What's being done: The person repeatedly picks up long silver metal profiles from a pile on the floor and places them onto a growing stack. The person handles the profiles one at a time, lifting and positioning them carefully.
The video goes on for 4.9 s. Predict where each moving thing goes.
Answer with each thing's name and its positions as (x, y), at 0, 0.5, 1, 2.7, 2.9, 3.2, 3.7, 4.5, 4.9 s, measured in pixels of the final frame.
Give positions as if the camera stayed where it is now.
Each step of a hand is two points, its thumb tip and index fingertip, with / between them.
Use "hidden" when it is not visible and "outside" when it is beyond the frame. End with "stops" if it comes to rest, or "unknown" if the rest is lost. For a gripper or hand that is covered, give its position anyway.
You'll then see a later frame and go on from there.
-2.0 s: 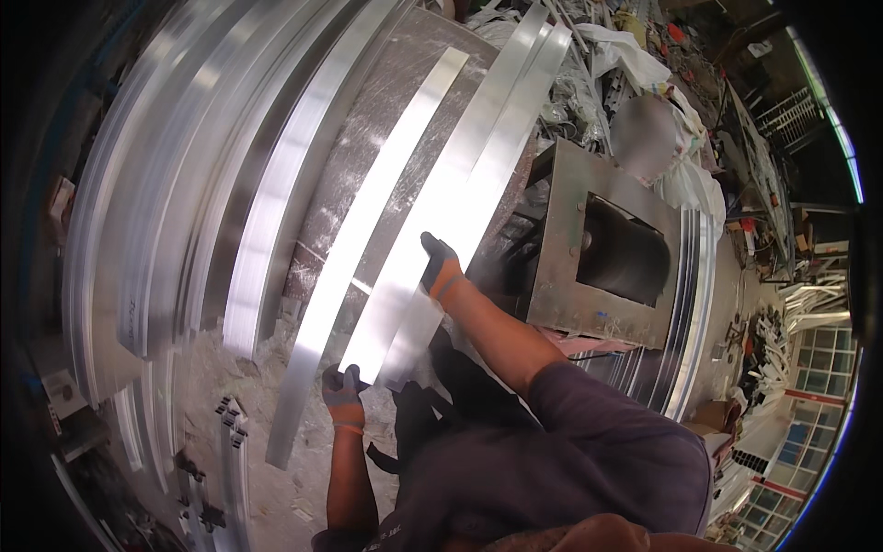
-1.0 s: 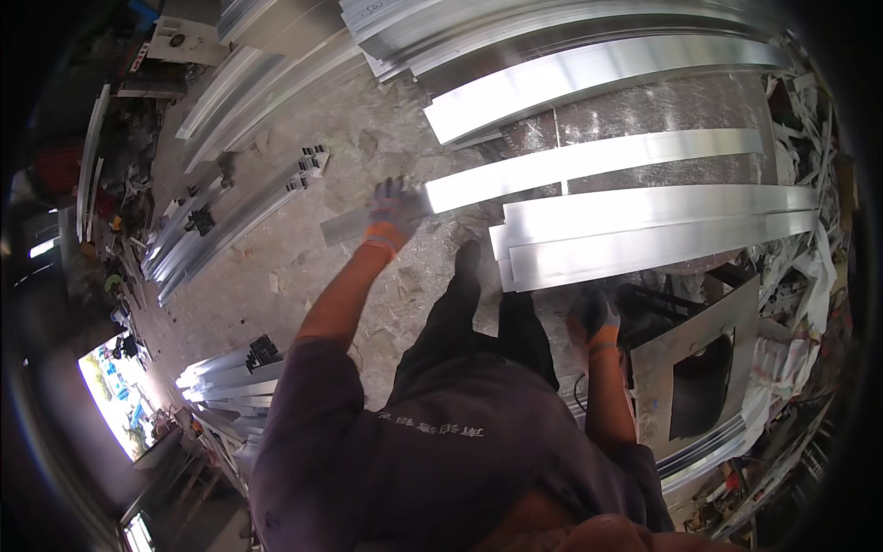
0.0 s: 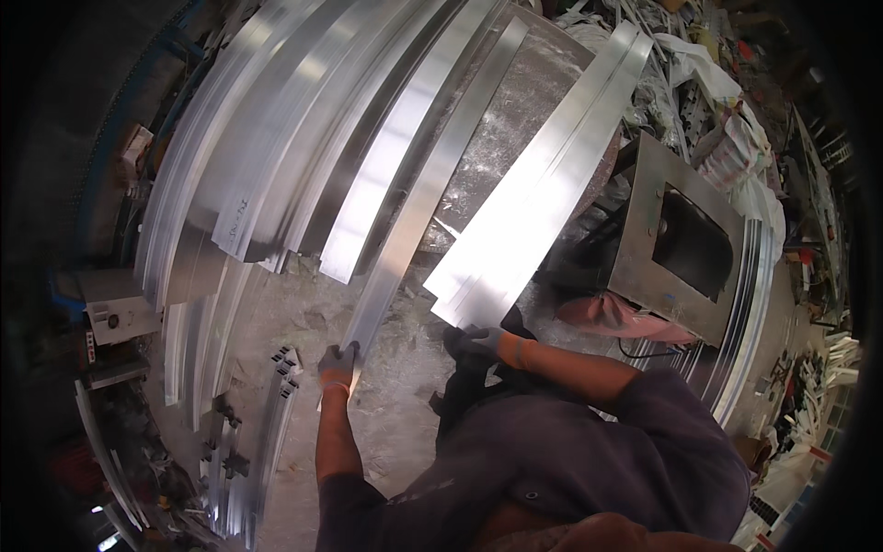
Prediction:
slim silver metal profile: (422, 204) (494, 164) (519, 158) (512, 164) stops
pair of long silver metal profiles: (392, 141) (392, 141) (412, 90) (562, 232) (552, 220) (594, 310) (632, 388) (704, 287) (688, 303)
left hand: (355, 344)/(343, 353) (382, 241)/(351, 217) (360, 251)/(324, 214) (549, 278)/(571, 286) (562, 246)/(565, 229) (585, 348)/(608, 356) (617, 405)/(624, 412) (706, 279)/(681, 274) (691, 318)/(667, 315)
right hand: (466, 343)/(460, 345) (451, 314)/(440, 311) (499, 320)/(496, 312) (560, 430)/(586, 418) (560, 439)/(588, 429) (546, 501)/(566, 492) (524, 527)/(545, 521) (677, 393)/(670, 388) (647, 419)/(645, 411)

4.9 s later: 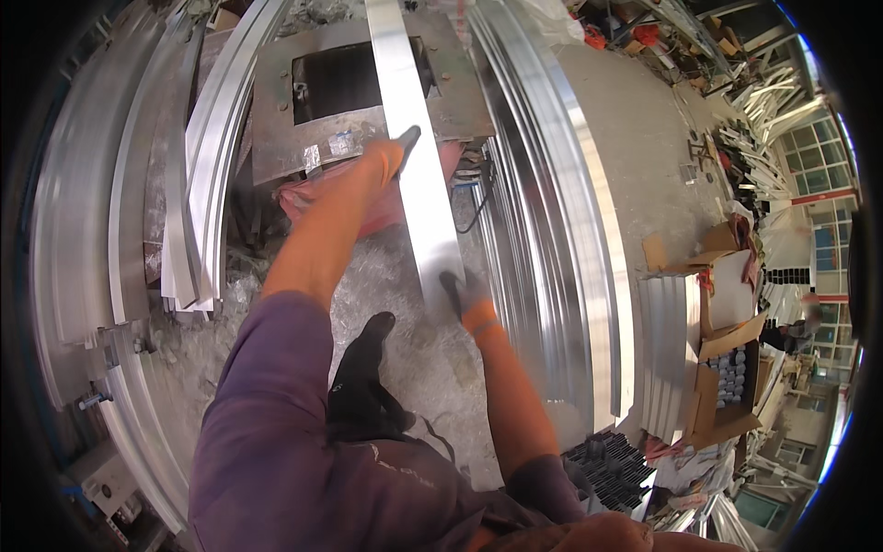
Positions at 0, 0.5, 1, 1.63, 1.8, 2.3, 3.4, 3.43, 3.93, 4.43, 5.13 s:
pair of long silver metal profiles: (410, 124) (429, 258) (440, 376) (434, 382) (416, 349) (359, 121) (415, 326) (416, 339) (426, 391) (402, 284) (385, 104)
left hand: (416, 134)/(400, 155) (461, 355)/(441, 356) (436, 357)/(437, 358) (412, 353)/(438, 362) (395, 310)/(401, 339) (362, 114)/(346, 125) (432, 352)/(421, 348) (432, 359)/(421, 354) (438, 406)/(442, 413) (399, 284)/(416, 294) (321, 361)/(325, 359)
right hand: (444, 275)/(452, 269) (479, 439)/(479, 436) (487, 532)/(488, 527) outside/(463, 546) (459, 529)/(470, 515) (415, 371)/(430, 355) (453, 504)/(464, 491) (455, 509)/(466, 496) (461, 538)/(472, 527) (453, 480)/(457, 468) (422, 188)/(439, 208)

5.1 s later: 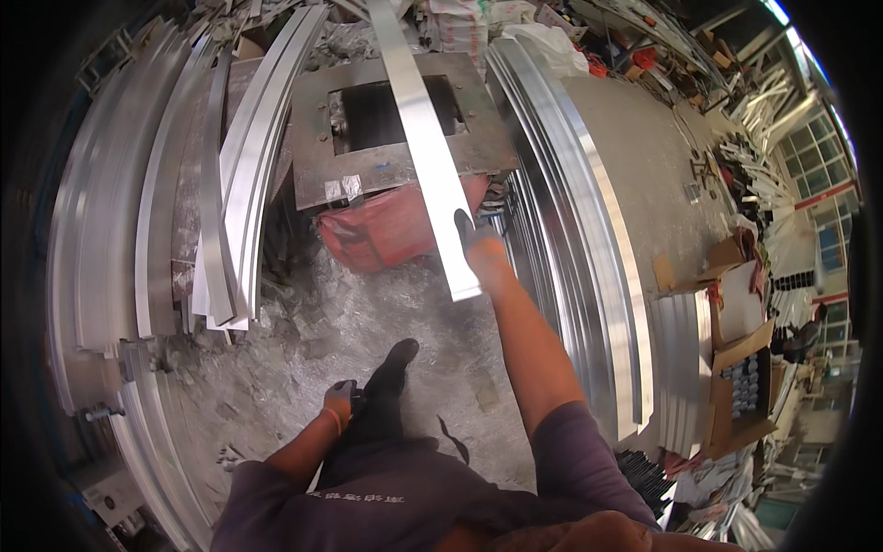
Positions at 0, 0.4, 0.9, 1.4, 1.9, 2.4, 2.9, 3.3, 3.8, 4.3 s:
pair of long silver metal profiles: (426, 138) (445, 164) (461, 301) (463, 395) (461, 383) (439, 245) (423, 144) (429, 223) (455, 359) (463, 410)
left hand: (352, 382)/(356, 381) (409, 272)/(414, 276) (457, 261)/(446, 273) (467, 381)/(462, 391) (439, 334)/(463, 340) (440, 238)/(430, 235) (416, 126)/(403, 142) (431, 221)/(420, 230) (471, 385)/(459, 379) (473, 448)/(472, 430)
right hand: (461, 217)/(474, 236) (481, 282)/(492, 287) (499, 493)/(504, 482) (524, 539)/(515, 542) (501, 546)/(510, 536) (478, 469)/(492, 450) (455, 358)/(469, 341) (472, 448)/(483, 423) (491, 531)/(498, 515) outside

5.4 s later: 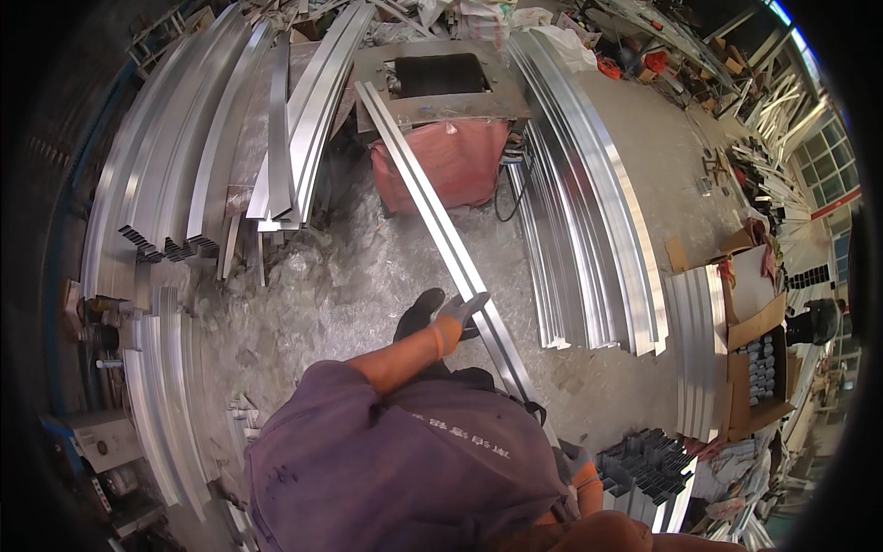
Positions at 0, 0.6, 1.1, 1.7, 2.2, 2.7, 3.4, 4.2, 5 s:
pair of long silver metal profiles: (459, 269) (470, 272) (477, 295) (531, 275) (539, 284) (512, 278) (490, 193) (465, 90) (486, 188)
left hand: (481, 301)/(480, 297) (460, 287)/(492, 293) (467, 280)/(491, 288) (508, 263)/(541, 285) (525, 268)/(551, 291) (489, 258)/(517, 274) (470, 167)/(484, 175) (472, 91)/(466, 116) (515, 295)/(493, 296)
right hand: (554, 452)/(553, 442) (592, 447)/(591, 440) (541, 452)/(538, 449) (527, 453)/(515, 458) (523, 455)/(513, 456) (510, 515)/(540, 496) (502, 419)/(523, 403) (477, 129)/(492, 142) (516, 362)/(528, 357)

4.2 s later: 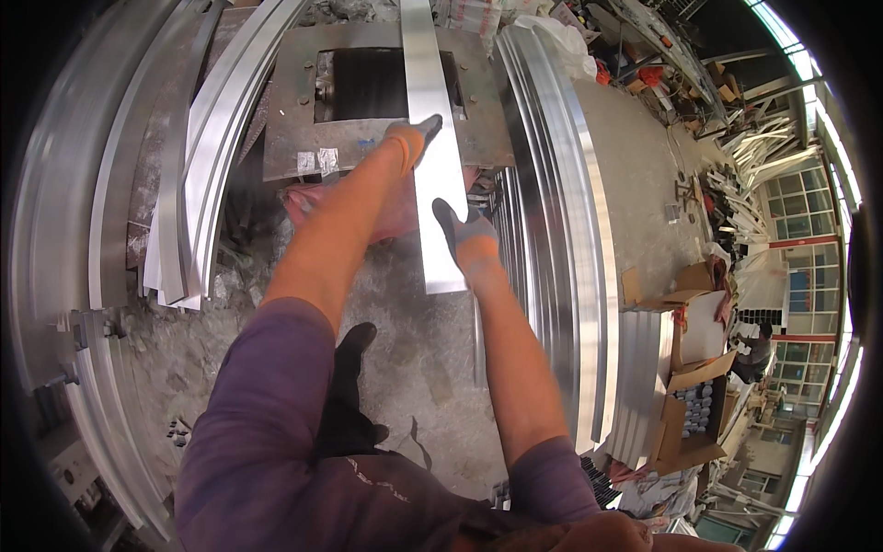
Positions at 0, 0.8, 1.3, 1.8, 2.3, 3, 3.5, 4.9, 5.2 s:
pair of long silver metal profiles: (430, 117) (437, 264) (434, 337) (434, 304) (443, 230) (431, 143) (437, 246) (658, 508) outside
left hand: (441, 116)/(425, 146) (456, 400)/(431, 386) (431, 393)/(428, 386) (428, 359)/(449, 363) (423, 216)/(446, 211) (438, 154)/(413, 170) (454, 380)/(442, 376) (652, 510)/(672, 504) outside
right hand: (438, 204)/(456, 211) (451, 455)/(463, 443) (461, 540)/(474, 527) (463, 539)/(472, 526) (482, 471)/(479, 463) (451, 261)/(463, 264) (463, 442)/(464, 439) outside/(515, 551) outside

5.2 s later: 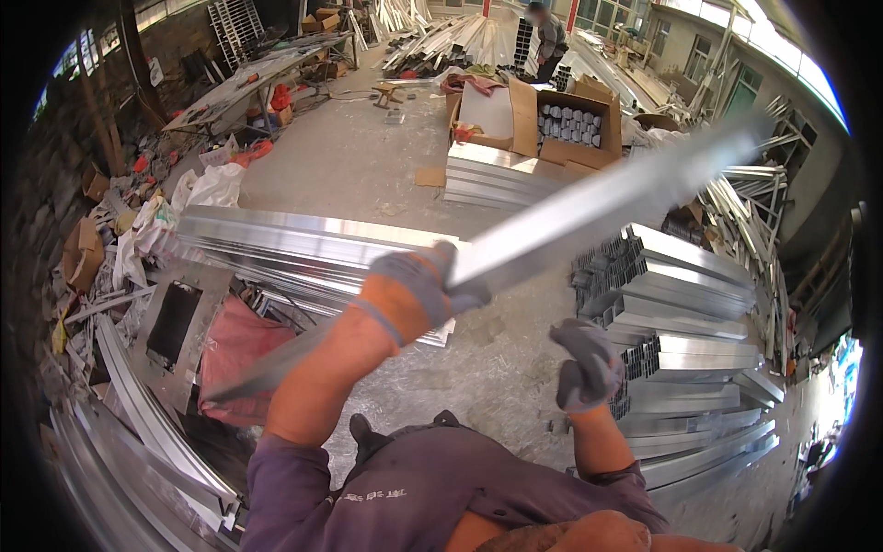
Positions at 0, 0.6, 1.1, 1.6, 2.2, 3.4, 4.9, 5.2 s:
pair of long silver metal profiles: (435, 276) (343, 372) (276, 345) (221, 336) (273, 343) (285, 359) (317, 358) (339, 378)
left hand: (478, 299)/(440, 270) (354, 387)/(346, 369) (269, 348)/(253, 324) (201, 317)/(212, 331) (285, 341)/(289, 358) (309, 375)/(319, 373) (386, 375)/(383, 387) (401, 382)/(407, 390)
right hand: (566, 355)/(561, 331) (529, 425)/(539, 387) (453, 404)/(451, 383) (306, 362)/(318, 360) (434, 385)/(435, 382) (488, 409)/(492, 397) (526, 417)/(524, 398) (554, 418)/(554, 404)

